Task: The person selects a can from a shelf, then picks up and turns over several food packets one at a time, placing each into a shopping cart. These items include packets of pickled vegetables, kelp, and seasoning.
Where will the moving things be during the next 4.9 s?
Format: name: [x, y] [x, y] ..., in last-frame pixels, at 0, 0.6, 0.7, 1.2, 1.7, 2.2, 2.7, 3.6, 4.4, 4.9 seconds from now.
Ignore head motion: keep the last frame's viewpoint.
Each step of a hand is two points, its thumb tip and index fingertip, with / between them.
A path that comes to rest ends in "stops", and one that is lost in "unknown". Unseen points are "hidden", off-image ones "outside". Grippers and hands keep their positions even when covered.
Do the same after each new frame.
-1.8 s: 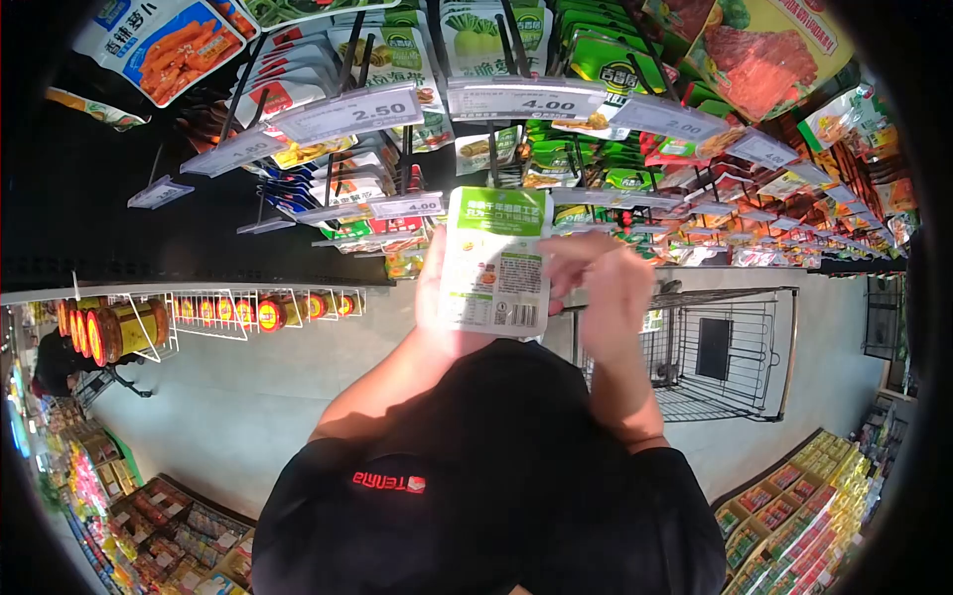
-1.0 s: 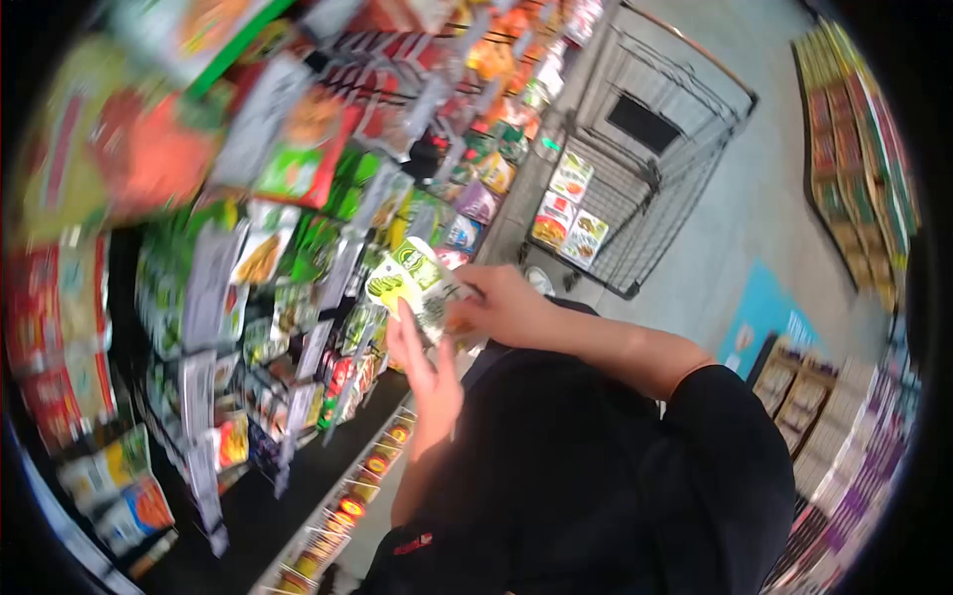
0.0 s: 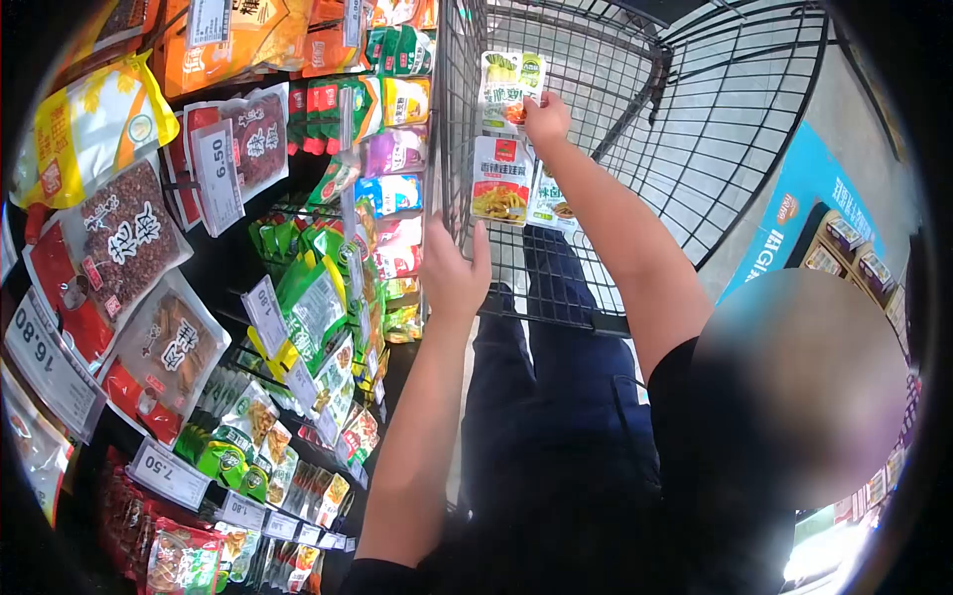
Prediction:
green pickled cowpea packet: [213, 564] [213, 564] [213, 564] [213, 564] [213, 564] [240, 570] outside outside outside outside
left hand: [477, 228]/[443, 209] [471, 250]/[429, 226] [466, 294]/[413, 268] [350, 547]/[351, 538] [255, 573]/[242, 576] [256, 579]/[253, 573] [318, 587]/[316, 585] outside unknown
right hand: [523, 100]/[536, 99] [550, 179]/[545, 172] [551, 214]/[542, 207] [268, 589]/[267, 580] [254, 583]/[224, 580] [258, 573]/[231, 569] outside outside outside outside

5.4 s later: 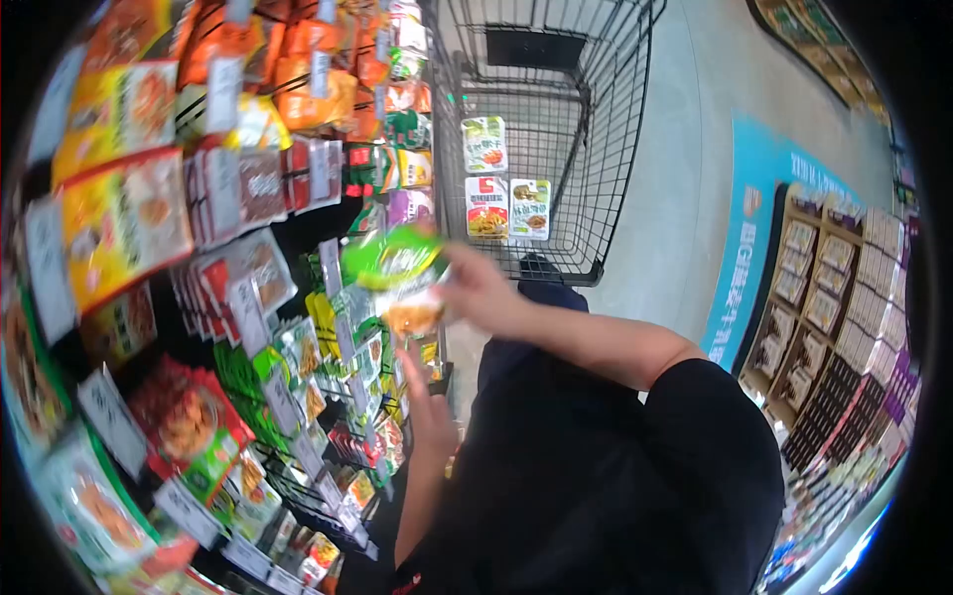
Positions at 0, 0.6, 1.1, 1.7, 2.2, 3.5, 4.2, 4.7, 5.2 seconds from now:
green pickled cowpea packet: [396, 278] [531, 146] [523, 143] stops
green pickled cowpea packet: [224, 506] [224, 506] [224, 506] [224, 506] [224, 506] [333, 518] [348, 536] [342, 532] [395, 380]
left hand: [439, 396]/[405, 348] [461, 384]/[465, 386] [468, 400]/[465, 393] [398, 468]/[391, 460] [267, 510]/[250, 517] [359, 524]/[346, 512] [334, 531]/[319, 510] [328, 532]/[322, 506] [398, 428]/[381, 405]
right hand: [438, 290]/[423, 248] [535, 142]/[545, 143] [538, 165]/[546, 157] [365, 367]/[355, 365] [264, 484]/[231, 475] [345, 497]/[347, 500] [359, 575]/[352, 553] [358, 550]/[362, 539] [422, 371]/[413, 357]

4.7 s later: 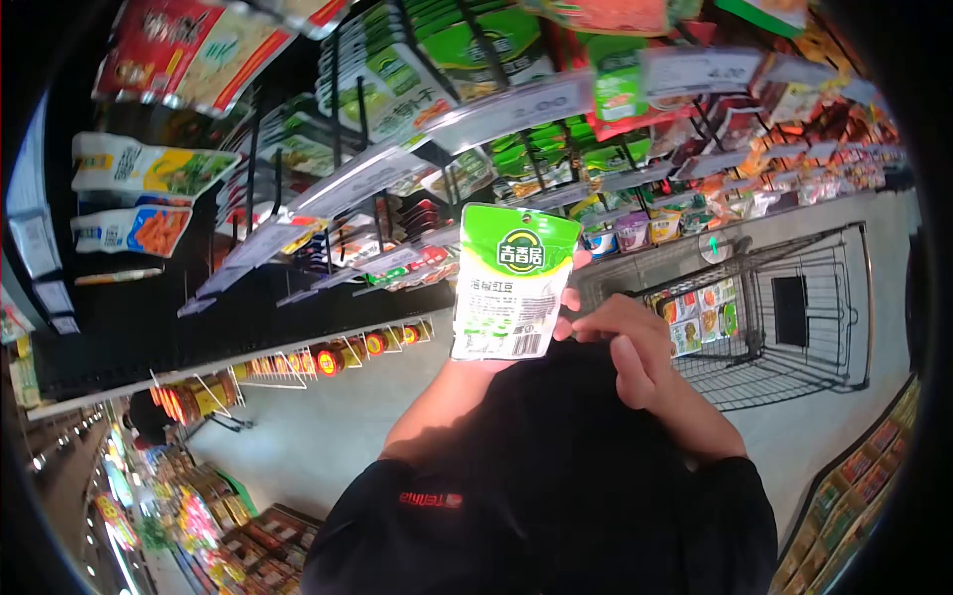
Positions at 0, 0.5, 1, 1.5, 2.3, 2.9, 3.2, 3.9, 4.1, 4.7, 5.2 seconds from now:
green pickled cowpea packet: [511, 283] [670, 298] [731, 329] [723, 323] stops
green pickled cowpea packet: [493, 54] [493, 54] [493, 54] [493, 54] [493, 54] [493, 54] [493, 54] [495, 73] [504, 113] [570, 206] [591, 216]
left hand: [476, 256]/[554, 248] [655, 318]/[665, 295] [576, 332]/[565, 336] [619, 342]/[611, 344] [637, 334]/[635, 327] [485, 170]/[473, 140] [483, 134]/[453, 94] [483, 122]/[469, 116] [476, 155]/[468, 143] [503, 199]/[516, 208] [551, 269]/[528, 194]
right hand: [616, 340]/[586, 330] [679, 320]/[678, 307] [730, 344]/[731, 345] [724, 336]/[724, 337] [721, 326]/[721, 327] [607, 184]/[614, 159] [517, 139]/[555, 69] [517, 147]/[552, 72] [538, 163]/[574, 99] [601, 204]/[582, 188] [615, 219]/[603, 203]

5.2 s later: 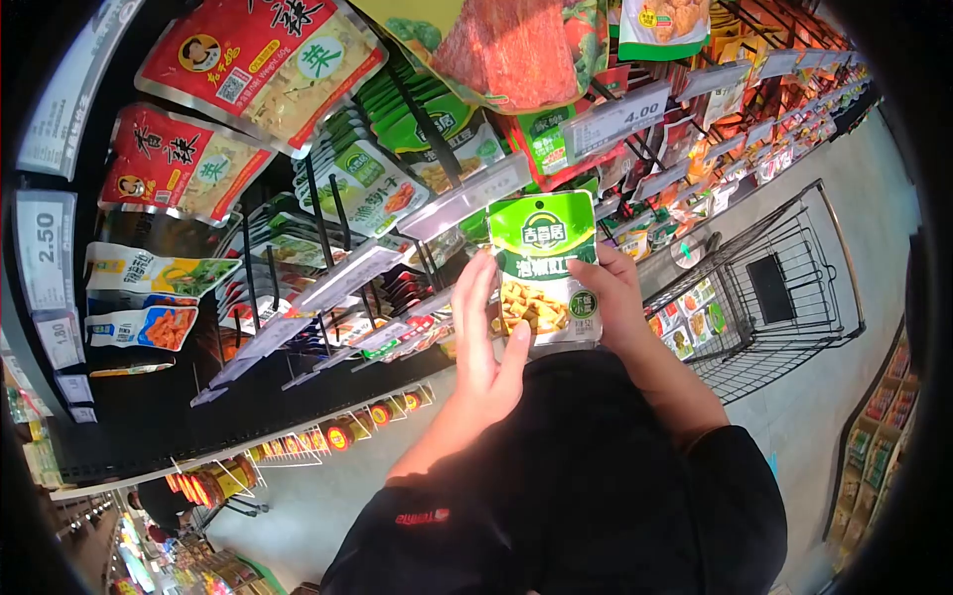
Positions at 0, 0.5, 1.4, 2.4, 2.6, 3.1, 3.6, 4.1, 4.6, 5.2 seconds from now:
green pickled cowpea packet: [545, 271] [507, 300] [603, 301] [714, 325] stops
red and green fried chicken seasoning packet: [566, 138] [566, 138] [566, 138] [566, 138] [566, 138] [566, 138] [566, 138] [566, 138] [593, 194] [606, 231]
left hand: [522, 322]/[490, 262] [445, 292]/[512, 262] [580, 333]/[561, 267] [654, 359]/[653, 354] [646, 363]/[644, 362] [659, 347]/[655, 346] [589, 336]/[597, 326] [537, 227]/[514, 188] [551, 224]/[553, 217] [562, 259]/[567, 251]
right hand: [571, 264]/[558, 253] [584, 330]/[564, 316] [625, 308]/[617, 298] [714, 342]/[719, 341] [710, 337]/[714, 337] [705, 346]/[707, 347] [672, 311]/[670, 309] [598, 163]/[643, 124] [643, 211]/[634, 209] [636, 262]/[623, 246]

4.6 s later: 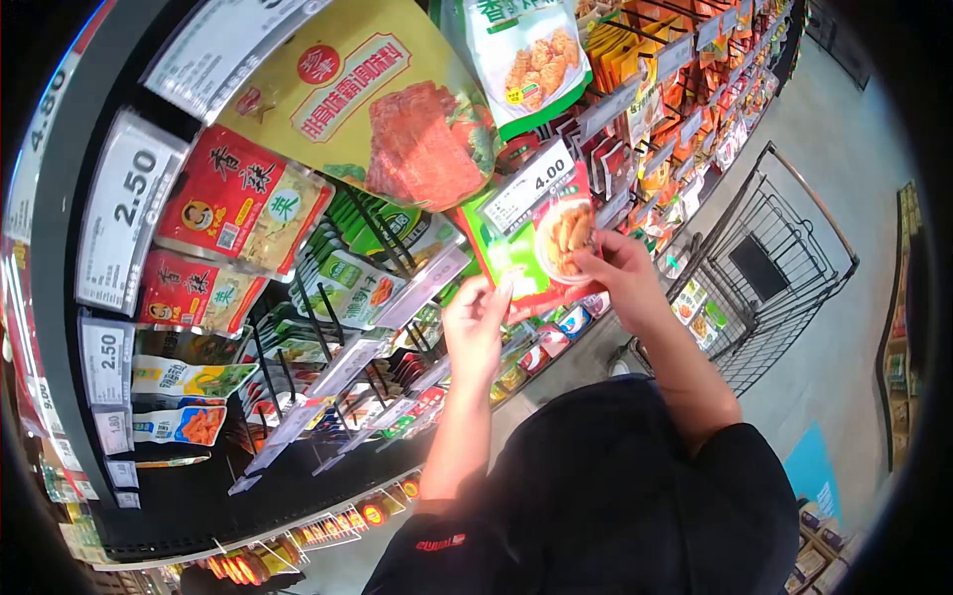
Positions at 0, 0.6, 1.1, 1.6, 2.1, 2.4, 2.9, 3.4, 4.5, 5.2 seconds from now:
red and green fried chicken seasoning packet: [536, 250] [558, 278] [508, 323] [538, 321] [661, 338] [707, 338] [741, 316] [710, 281] hidden [708, 280]
left hand: [504, 287]/[506, 280] [523, 314]/[527, 305] [524, 330]/[562, 344] [565, 334]/[593, 349] [631, 338]/[634, 331] [669, 343]/[674, 335] [682, 293]/[675, 279] [661, 310]/[657, 306] [671, 305]/[663, 301] [527, 359]/[527, 347]
right hand: [579, 252]/[573, 252] [588, 298]/[575, 287] [627, 277]/[585, 313] [649, 284]/[617, 309] [713, 309]/[687, 317] [733, 335]/[717, 338] [743, 327]/[739, 324] [710, 287]/[708, 280] [700, 309]/[692, 307] [580, 254]/[579, 226]

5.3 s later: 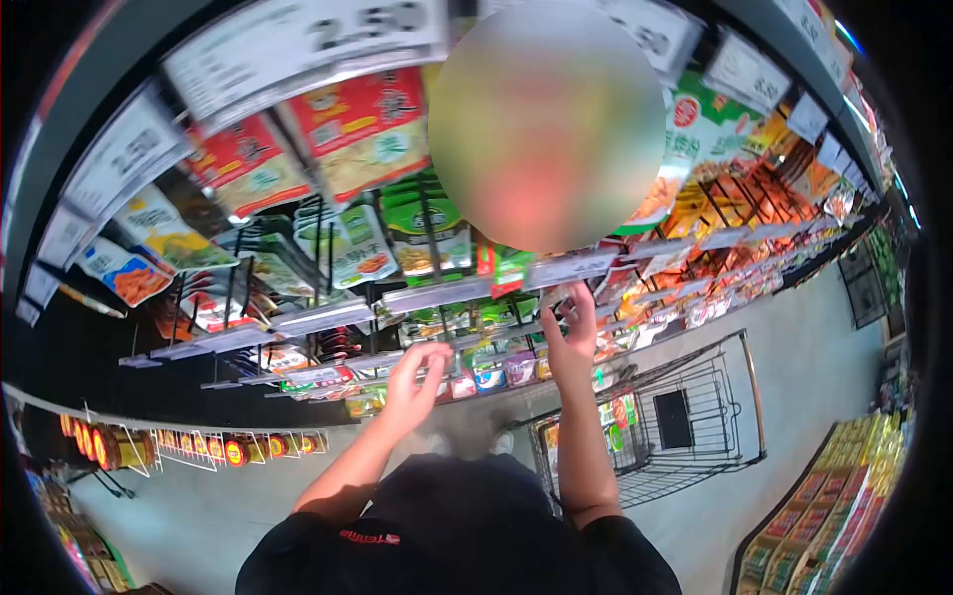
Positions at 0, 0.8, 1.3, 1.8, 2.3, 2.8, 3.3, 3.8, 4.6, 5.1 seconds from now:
red and green fried chicken seasoning packet: [521, 268] [552, 337] [539, 355] [452, 359] [542, 414] [608, 459] [634, 430] [630, 406] stops
left hand: [446, 365]/[449, 353] [495, 353]/[494, 350] [486, 364]/[494, 365] [477, 362]/[487, 386] [519, 393]/[522, 402] [583, 428]/[580, 430] [575, 421]/[567, 412] [575, 420]/[570, 411] [550, 430]/[547, 422] [410, 455]/[414, 456]
right hand: [546, 311]/[571, 284] [572, 351]/[566, 343] [557, 381]/[544, 378] [589, 392]/[548, 384] [602, 414]/[569, 408] [613, 465]/[607, 455] [633, 435]/[633, 428] [623, 414]/[619, 411] [563, 432]/[561, 429] [529, 414]/[527, 415]

